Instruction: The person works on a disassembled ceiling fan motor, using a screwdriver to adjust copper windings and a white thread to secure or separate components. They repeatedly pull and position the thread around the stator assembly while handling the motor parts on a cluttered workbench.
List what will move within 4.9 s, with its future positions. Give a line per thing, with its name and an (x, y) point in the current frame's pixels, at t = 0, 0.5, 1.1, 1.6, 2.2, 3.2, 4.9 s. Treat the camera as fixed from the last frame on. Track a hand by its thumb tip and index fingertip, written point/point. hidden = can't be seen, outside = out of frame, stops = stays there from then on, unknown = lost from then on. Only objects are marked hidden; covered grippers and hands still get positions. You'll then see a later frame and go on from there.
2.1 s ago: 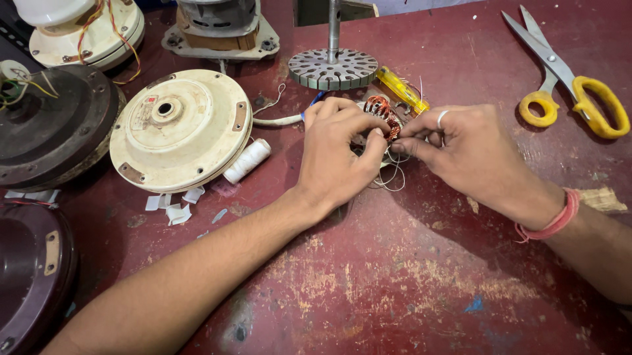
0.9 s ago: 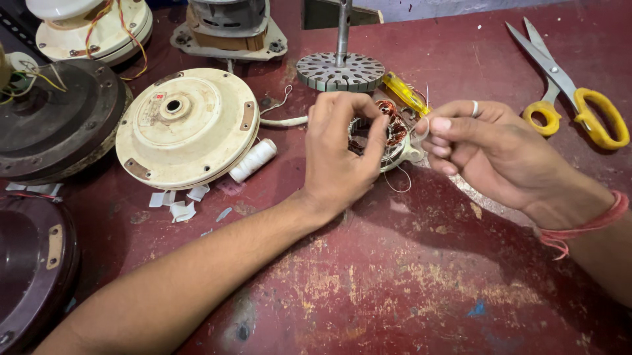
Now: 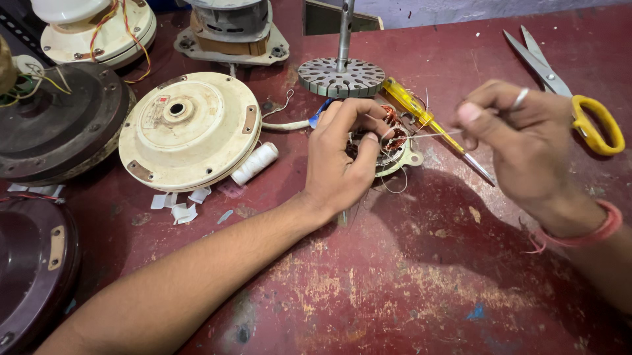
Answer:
white binding thread: (425, 136) (464, 131) (431, 183) (443, 152) (413, 190) (401, 205) (353, 233)
left hand: (366, 134)/(378, 115) (364, 143)/(380, 122) (368, 143)/(379, 130) (402, 148)/(400, 142) (394, 150)/(391, 145) (392, 146)/(384, 146) (388, 149)/(381, 148)
right hand: (468, 111)/(461, 122) (578, 29)/(562, 67) (492, 261)/(507, 266) (546, 118)/(532, 160) (379, 306)/(419, 306) (379, 332)/(381, 312) outside

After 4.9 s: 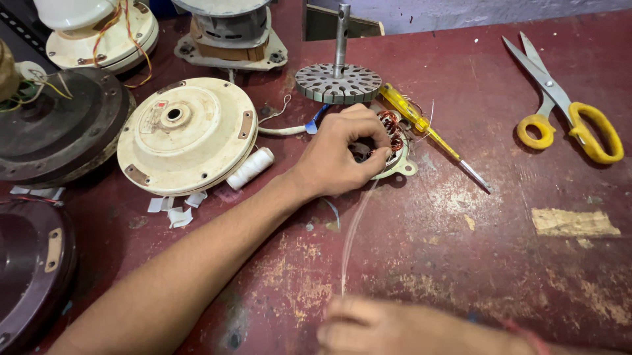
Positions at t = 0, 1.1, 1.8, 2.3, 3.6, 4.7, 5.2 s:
white binding thread: (352, 235) (280, 259) stops
right hand: outside (421, 147)/(404, 141) (404, 136)/(411, 147) (405, 138)/(411, 144) (434, 132)/(431, 133) (412, 144)/(408, 133) (452, 109)/(454, 102)

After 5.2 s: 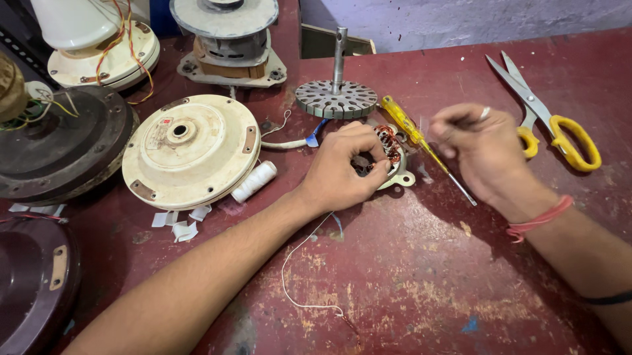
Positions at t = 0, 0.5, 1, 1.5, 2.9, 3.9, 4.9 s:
right hand: (441, 124)/(443, 117) (419, 147)/(414, 124) (410, 151)/(405, 139) (442, 129)/(441, 122) (436, 140)/(429, 132) (421, 154)/(412, 144) (445, 145)/(434, 130)

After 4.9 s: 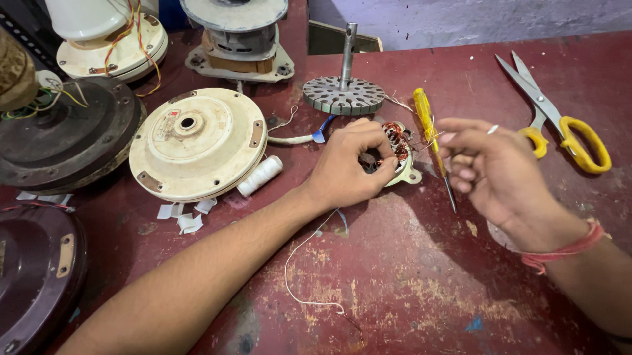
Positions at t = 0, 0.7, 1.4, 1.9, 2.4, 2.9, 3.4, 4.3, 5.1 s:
yellow-handled scissors: (552, 114) (552, 114) (552, 114) (552, 114) (552, 114) (552, 114) (552, 114) (553, 108) (558, 147)
copper-wound stator in housing: (380, 154) (381, 154) (382, 155) (380, 155) (380, 154) (381, 155) (382, 154) (387, 157) (396, 153)
right hand: (454, 144)/(443, 128) (432, 147)/(423, 141) (430, 151)/(425, 144) (445, 144)/(443, 133) (467, 137)/(456, 120) (432, 150)/(424, 140) (437, 148)/(435, 138) (523, 109)/(553, 78) (511, 129)/(507, 124)

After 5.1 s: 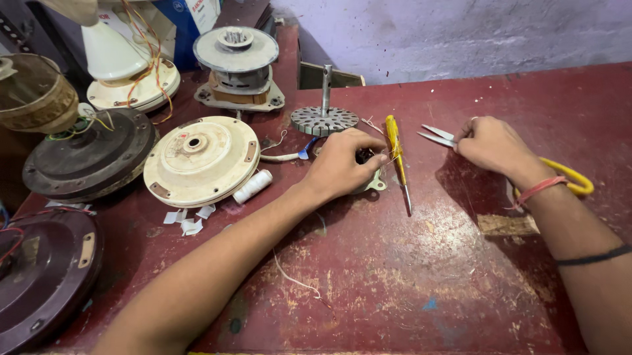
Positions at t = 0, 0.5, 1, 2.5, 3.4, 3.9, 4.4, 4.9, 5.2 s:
yellow-handled scissors: (499, 160) (488, 169) (485, 171) (451, 181) (447, 183) (451, 184) (455, 198) (449, 198) (441, 197)
left hand: (385, 159)/(385, 147) (379, 150)/(380, 147) (379, 150)/(380, 148) (379, 159)/(375, 152) (369, 154)/(356, 136) stops
right hand: (460, 145)/(459, 142) (440, 143)/(449, 140) (424, 165)/(435, 154) (380, 158)/(393, 136) (380, 163)/(381, 149) (387, 153)/(388, 142) (394, 161)/(392, 148) (391, 161)/(392, 149) (385, 162)/(387, 148)

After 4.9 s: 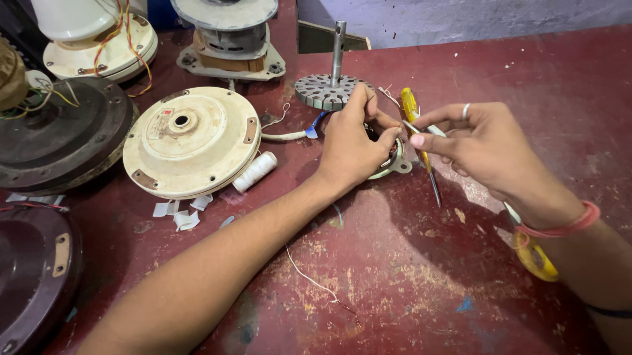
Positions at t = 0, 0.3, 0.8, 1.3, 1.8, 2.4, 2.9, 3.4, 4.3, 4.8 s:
yellow-handled scissors: (486, 184) (477, 184) (474, 180) (484, 179) (509, 163) (563, 164) (561, 166) (569, 170) stops
left hand: (394, 128)/(369, 111) (394, 129)/(372, 113) (394, 130)/(370, 113) (393, 129)/(370, 111) (389, 126)/(381, 104) (359, 166)/(324, 158) (351, 187)/(332, 179) (318, 197)/(314, 173) (313, 223)/(291, 185) (330, 155)/(321, 168)
right hand: (416, 140)/(416, 127) (409, 143)/(411, 125) (404, 142)/(408, 126) (415, 128)/(419, 115) (459, 116)/(477, 90) (444, 100)/(445, 93) (465, 89)/(471, 99) (431, 140)/(431, 139) (385, 194)/(387, 179) (393, 176)/(382, 169)

